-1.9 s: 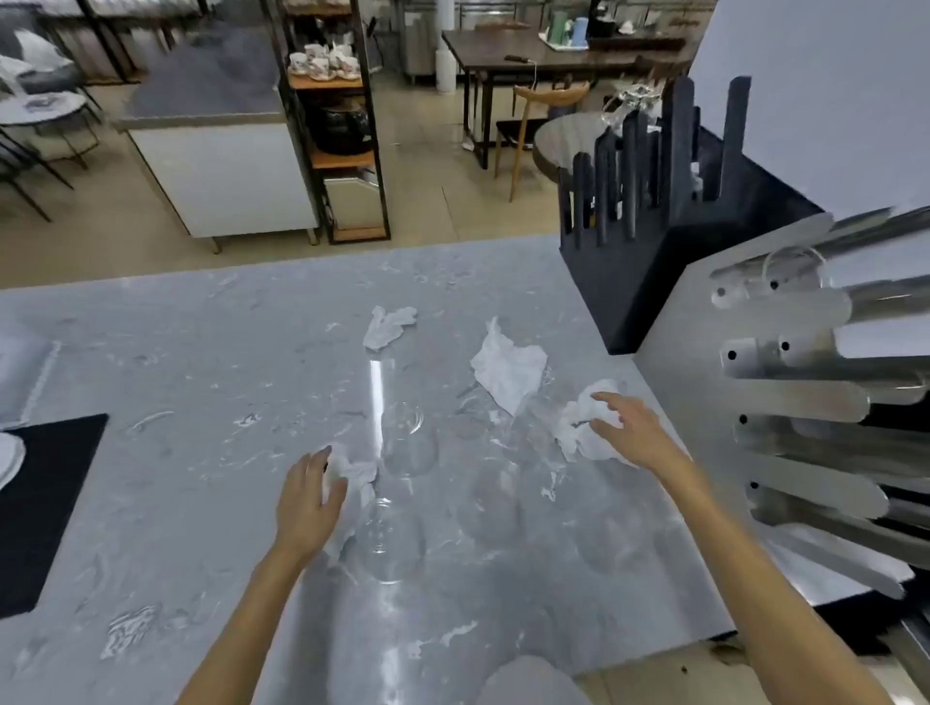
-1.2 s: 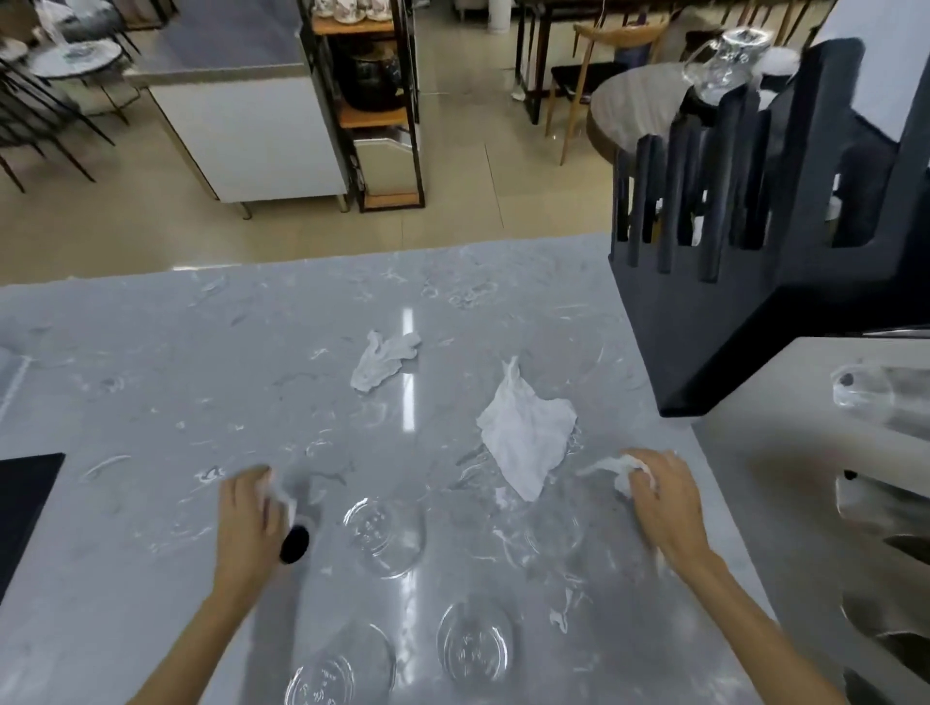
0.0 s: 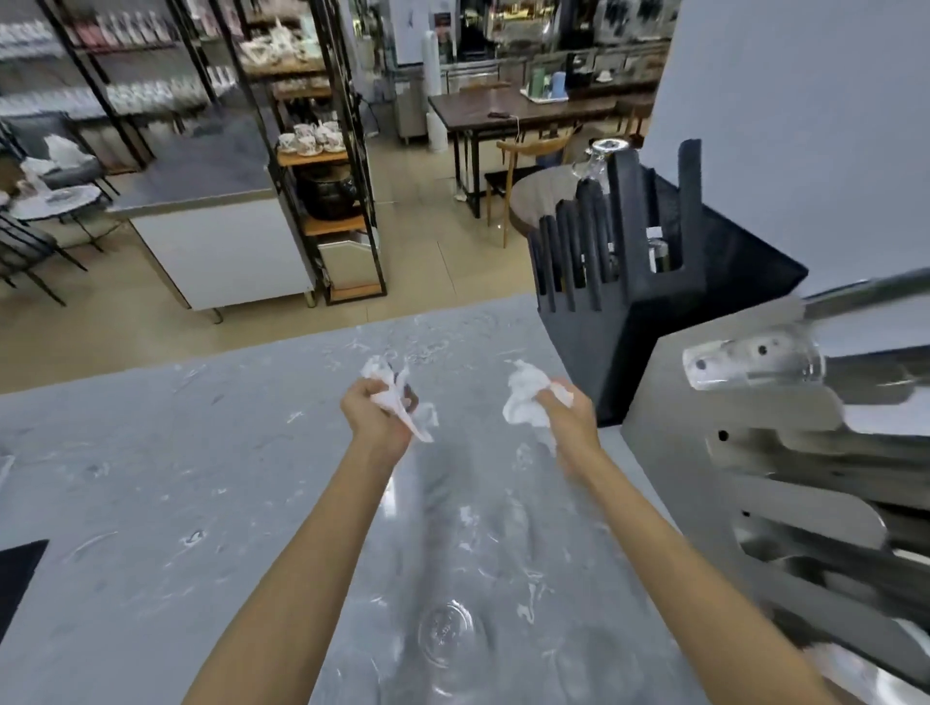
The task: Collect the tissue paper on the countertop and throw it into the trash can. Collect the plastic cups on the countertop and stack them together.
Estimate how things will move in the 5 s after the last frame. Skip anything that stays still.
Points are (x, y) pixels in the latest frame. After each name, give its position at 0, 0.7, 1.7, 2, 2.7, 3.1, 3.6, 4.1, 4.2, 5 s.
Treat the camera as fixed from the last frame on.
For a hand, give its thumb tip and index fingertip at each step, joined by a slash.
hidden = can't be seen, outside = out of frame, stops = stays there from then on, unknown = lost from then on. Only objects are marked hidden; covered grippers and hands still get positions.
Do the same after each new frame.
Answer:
crumpled white tissue: (392, 395) outside outside outside outside outside hidden hidden hidden hidden
crumpled white tissue: (538, 400) outside hidden outside outside outside hidden hidden hidden hidden
small white tissue: (398, 400) outside outside outside outside outside hidden hidden hidden hidden
large white tissue: (530, 397) outside hidden outside outside outside hidden hidden hidden hidden
clear plastic cup: (346, 683) (346, 683) (346, 683) (346, 683) (346, 683) (346, 683) (346, 683) (346, 683) (346, 683) (328, 677)
left hand: (388, 386)/(393, 375) outside outside outside outside outside outside outside outside outside/(291, 688)
right hand: (535, 394)/(533, 384) outside outside outside outside outside outside outside outside outside/(307, 635)

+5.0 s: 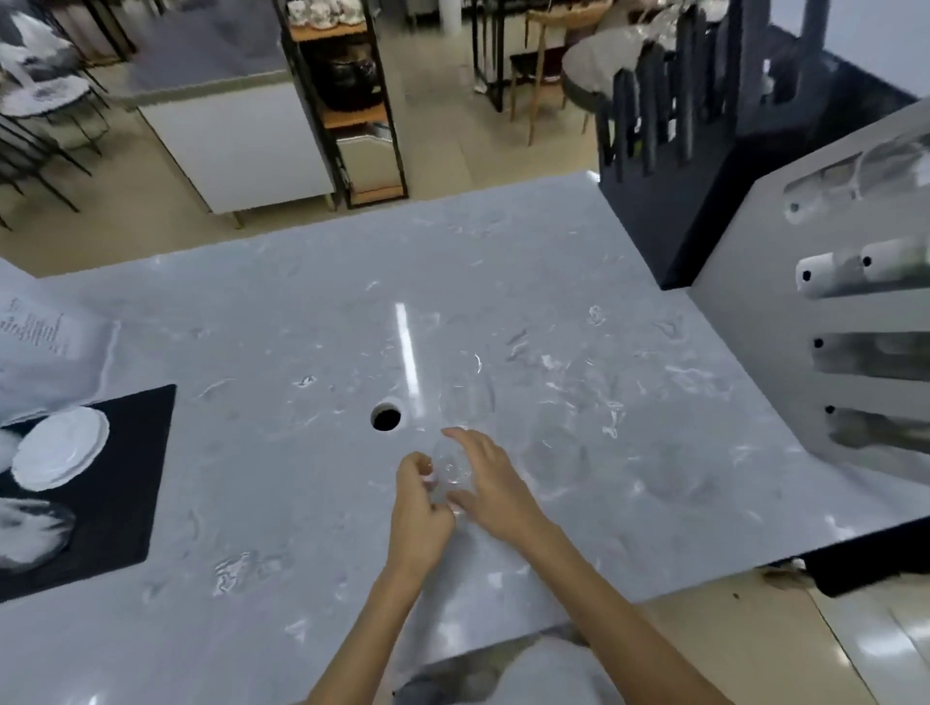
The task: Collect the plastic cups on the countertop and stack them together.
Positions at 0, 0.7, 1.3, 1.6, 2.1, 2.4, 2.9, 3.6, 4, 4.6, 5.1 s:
clear plastic cup: (448, 477) (569, 348) (447, 487) (470, 478) (511, 462) (509, 465) (527, 459) (528, 465) (551, 454) (557, 456) (584, 493)
clear plastic cup: (469, 392) (466, 383) (450, 493) (471, 480) (513, 464) (510, 466) (529, 460) (530, 467) (554, 455) (559, 458) (578, 491)
clear plastic cup: (554, 462) (554, 462) (554, 462) (572, 439) (610, 390) (515, 458) (525, 458) (526, 465) (549, 452) (556, 455) (588, 494)
clear plastic cup: (599, 390) (599, 390) (599, 390) (599, 390) (599, 390) (599, 390) (599, 390) (538, 447) (550, 448) (556, 452) (594, 494)
clear plastic cup: (683, 477) (683, 477) (683, 477) (683, 477) (683, 477) (683, 477) (683, 477) (683, 477) (762, 452) (569, 442) (602, 494)
left hand: (437, 507)/(436, 468) (485, 408)/(450, 361) (488, 525)/(404, 471) (496, 492)/(454, 453) (539, 481)/(486, 430) (542, 490)/(477, 423) (557, 480)/(514, 429) (560, 476)/(518, 430) (588, 480)/(550, 430) (580, 498)/(508, 447) (555, 443)/(529, 423)
right hand: (450, 494)/(444, 431) (529, 386)/(567, 305) (451, 502)/(423, 446) (509, 470)/(502, 398) (578, 401)/(576, 335) (513, 468)/(490, 417) (597, 368)/(593, 328) (546, 453)/(535, 391) (733, 449)/(759, 402) (571, 446)/(573, 398) (625, 472)/(624, 466)

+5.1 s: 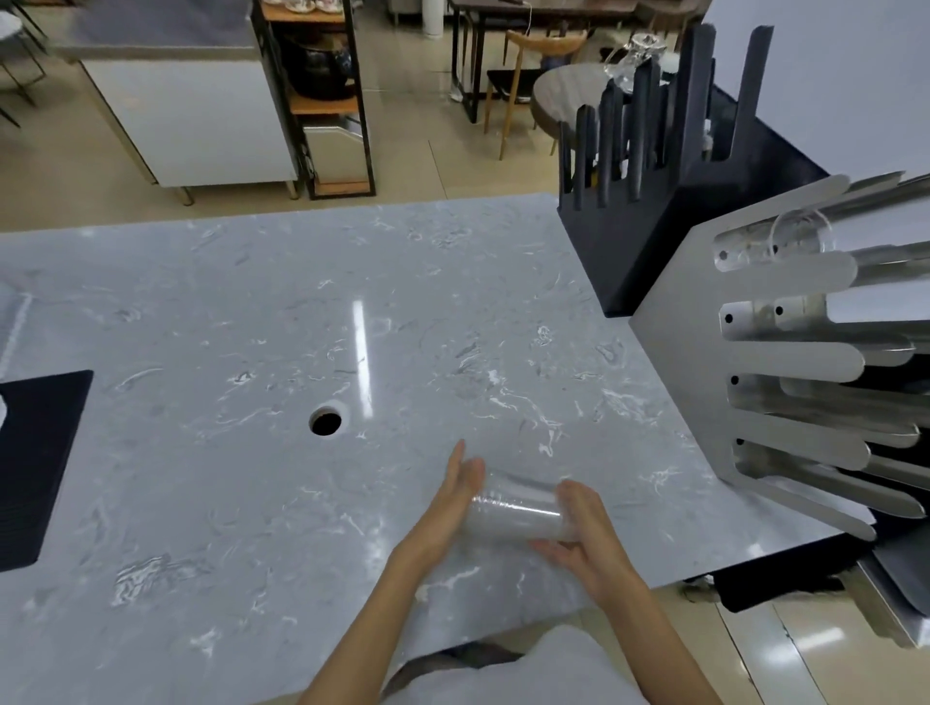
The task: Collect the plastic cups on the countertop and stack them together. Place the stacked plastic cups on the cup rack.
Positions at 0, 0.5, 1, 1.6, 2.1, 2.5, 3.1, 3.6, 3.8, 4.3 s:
clear plastic cup: (516, 507) (619, 540) (885, 374) outside outside outside (829, 234) stops
clear plastic cup: (510, 506) (612, 535) (876, 368) outside outside outside (829, 234) stops
clear plastic cup: (520, 509) (628, 544) (914, 373) outside outside outside (855, 228) stops
clear plastic cup: (526, 509) (629, 549) (897, 386) outside outside outside (837, 232) stops
clear plastic cup: (532, 510) (645, 551) outside outside outside outside (869, 225) stops
left hand: (489, 459)/(468, 437) (607, 508)/(592, 463) (763, 308)/(750, 285) outside outside (793, 217)/(815, 213) (795, 220)/(786, 227) (808, 231)/(781, 232) (807, 230)/(788, 233) (810, 233)/(795, 233)
right hand: (555, 490)/(555, 484) (658, 564)/(649, 541) (924, 424)/outside outside outside outside (838, 286)/(841, 273) (842, 274)/(827, 256) (842, 274)/(830, 265) (853, 275)/(850, 276)

